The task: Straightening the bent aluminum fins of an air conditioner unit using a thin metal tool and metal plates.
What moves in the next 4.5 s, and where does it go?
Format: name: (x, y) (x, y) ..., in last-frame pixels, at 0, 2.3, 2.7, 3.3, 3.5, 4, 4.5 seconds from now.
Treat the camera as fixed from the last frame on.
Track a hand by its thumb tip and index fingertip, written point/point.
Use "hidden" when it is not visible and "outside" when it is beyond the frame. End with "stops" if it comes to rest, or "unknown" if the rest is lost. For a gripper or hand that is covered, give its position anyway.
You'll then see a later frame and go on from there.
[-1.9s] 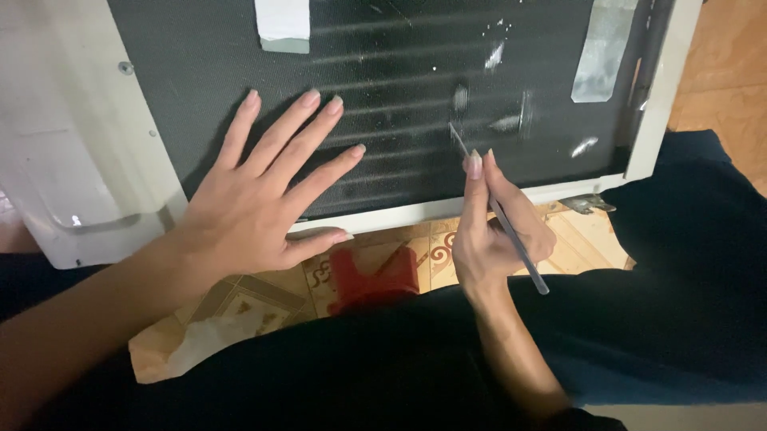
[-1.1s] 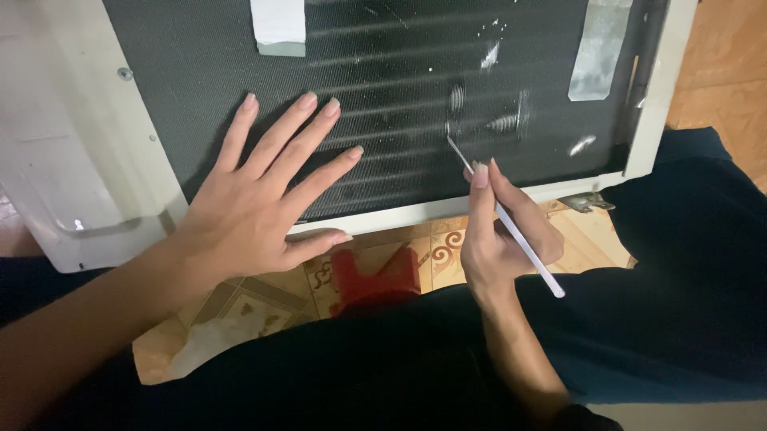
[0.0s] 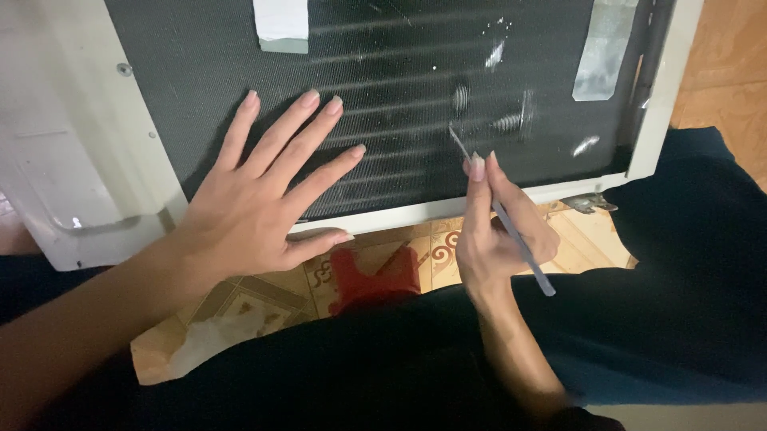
metal plate with white and blue label: (280, 24) (280, 24) (280, 24) outside outside outside (448, 65)
plain gray metal plate: (604, 47) (604, 47) (604, 47) (633, 24) (616, 32) (645, 80) (727, 17)
left hand: (350, 235)/(362, 149) (433, 217)/(457, 102) (361, 100)/outside outside outside outside (462, 72)/(430, 17)

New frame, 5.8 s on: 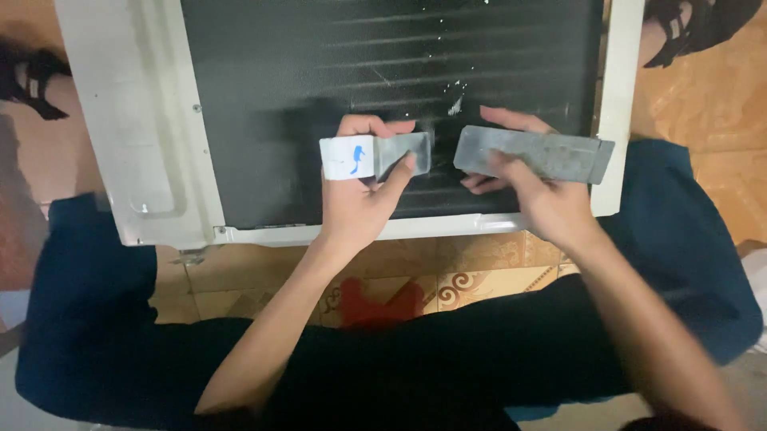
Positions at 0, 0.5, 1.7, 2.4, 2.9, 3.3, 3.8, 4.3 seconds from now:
metal plate with white and blue label: (375, 156) (379, 148) (400, 157) (397, 148) (400, 158) (403, 151) (415, 134) (407, 149)
plain gray metal plate: (533, 154) (535, 150) (509, 155) stops
left hand: (413, 163)/(388, 137) (413, 157)/(389, 135) (422, 158)/(407, 139) (416, 153)/(394, 135) (421, 157)/(400, 141) (421, 155)/(406, 132) (425, 141)/(417, 119) (422, 147)/(408, 129)
right hand: (500, 161)/(489, 112) (496, 158)/(494, 133) (468, 164)/(466, 142) (466, 163)/(466, 141) (465, 165)/(465, 142) (463, 165)/(462, 142) (463, 166)/(467, 141) (462, 163)/(468, 136)

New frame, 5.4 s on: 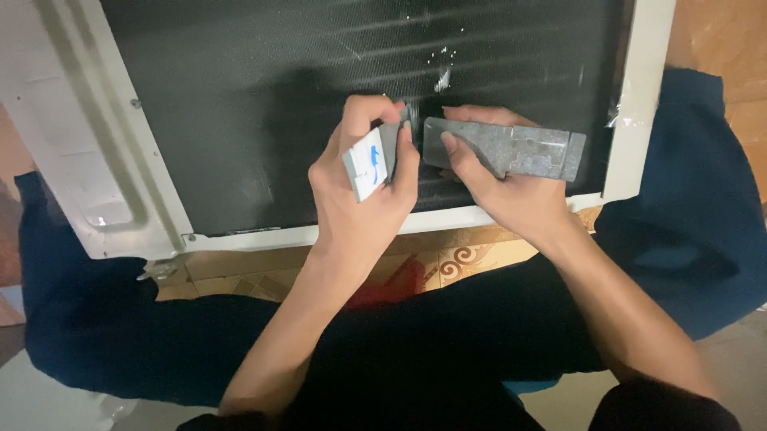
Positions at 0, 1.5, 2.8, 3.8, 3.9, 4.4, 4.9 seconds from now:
metal plate with white and blue label: (379, 156) (379, 163) (368, 168) (361, 173) (362, 172) (365, 174) (380, 170)
plain gray metal plate: (505, 150) (473, 144) (496, 146) (502, 147) (501, 148) (493, 151) (487, 153)
left hand: (403, 136)/(388, 114) (399, 151)/(399, 135) (402, 152)/(400, 140) (393, 153)/(393, 137) (394, 152)/(394, 136) (399, 156)/(398, 138) (401, 153)/(403, 134)
right hand: (451, 147)/(454, 113) (434, 138)/(428, 119) (447, 145)/(442, 160) (450, 146)/(462, 138) (452, 148)/(462, 143) (447, 150)/(456, 145) (440, 145)/(447, 152)

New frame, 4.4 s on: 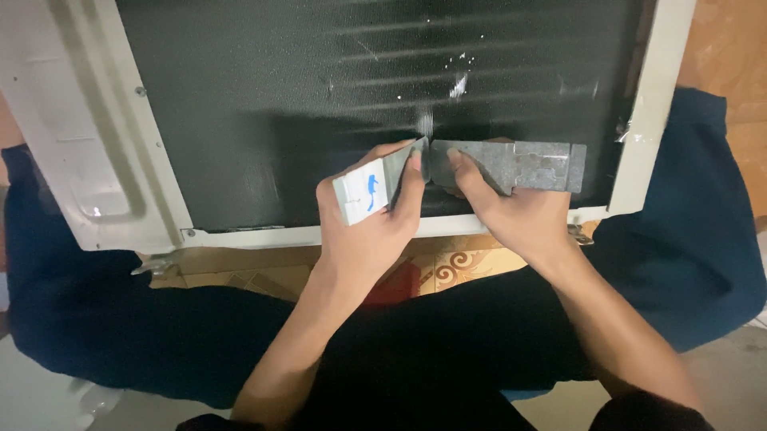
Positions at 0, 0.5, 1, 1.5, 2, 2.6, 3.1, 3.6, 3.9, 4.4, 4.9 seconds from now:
metal plate with white and blue label: (381, 182) (396, 179) (394, 177) (391, 172) (402, 173) (340, 185) (351, 187) (357, 183) (363, 182) (379, 179) (386, 181)
plain gray metal plate: (508, 165) (503, 167) (501, 168) (498, 165) (505, 169) (582, 148) (530, 167) (523, 167) (511, 171) (502, 168) (494, 173)
left hand: (416, 165)/(416, 148) (419, 163)/(422, 144) (418, 162)/(422, 143) (420, 161)/(421, 151) (429, 159)/(431, 160) (394, 165)/(389, 147) (393, 164)/(389, 148) (398, 161)/(396, 144) (403, 163)/(401, 145) (407, 160)/(409, 141) (411, 162)/(414, 147)
right hand: (462, 161)/(471, 157) (456, 156)/(462, 163) (453, 156)/(458, 160) (455, 157)/(454, 160) (456, 164)/(461, 150) (530, 139)/(556, 109) (474, 159)/(501, 129) (468, 163)/(489, 132) (459, 171)/(477, 143) (453, 167)/(466, 148) (446, 160)/(450, 158)

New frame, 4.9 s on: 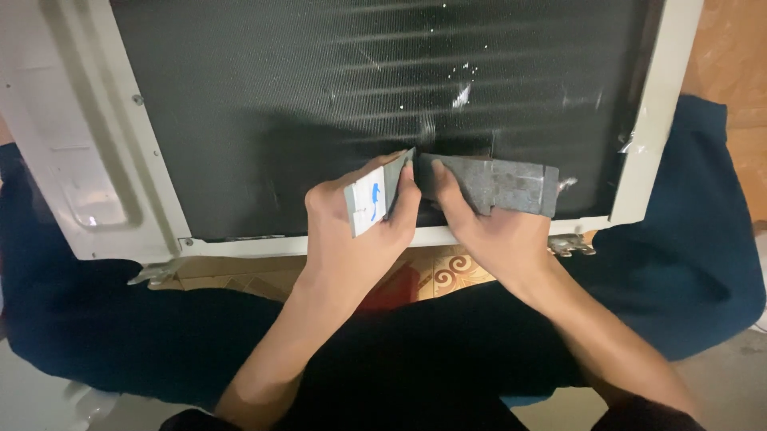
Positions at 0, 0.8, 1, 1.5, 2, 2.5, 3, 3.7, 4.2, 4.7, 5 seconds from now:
plain gray metal plate: (490, 184) (489, 150) (492, 162) (476, 188) (481, 180) (484, 175) (590, 141) (566, 150) (503, 173) (491, 178) (486, 176)
right hand: (442, 171)/(446, 169) (442, 160)/(455, 176) (441, 163)/(447, 174) (431, 166)/(429, 172) (435, 167)/(434, 180) (432, 157)/(424, 202) (537, 120)/(532, 127) (507, 138)/(514, 126) (451, 168)/(454, 173) (444, 168)/(446, 175) (443, 162)/(443, 173)

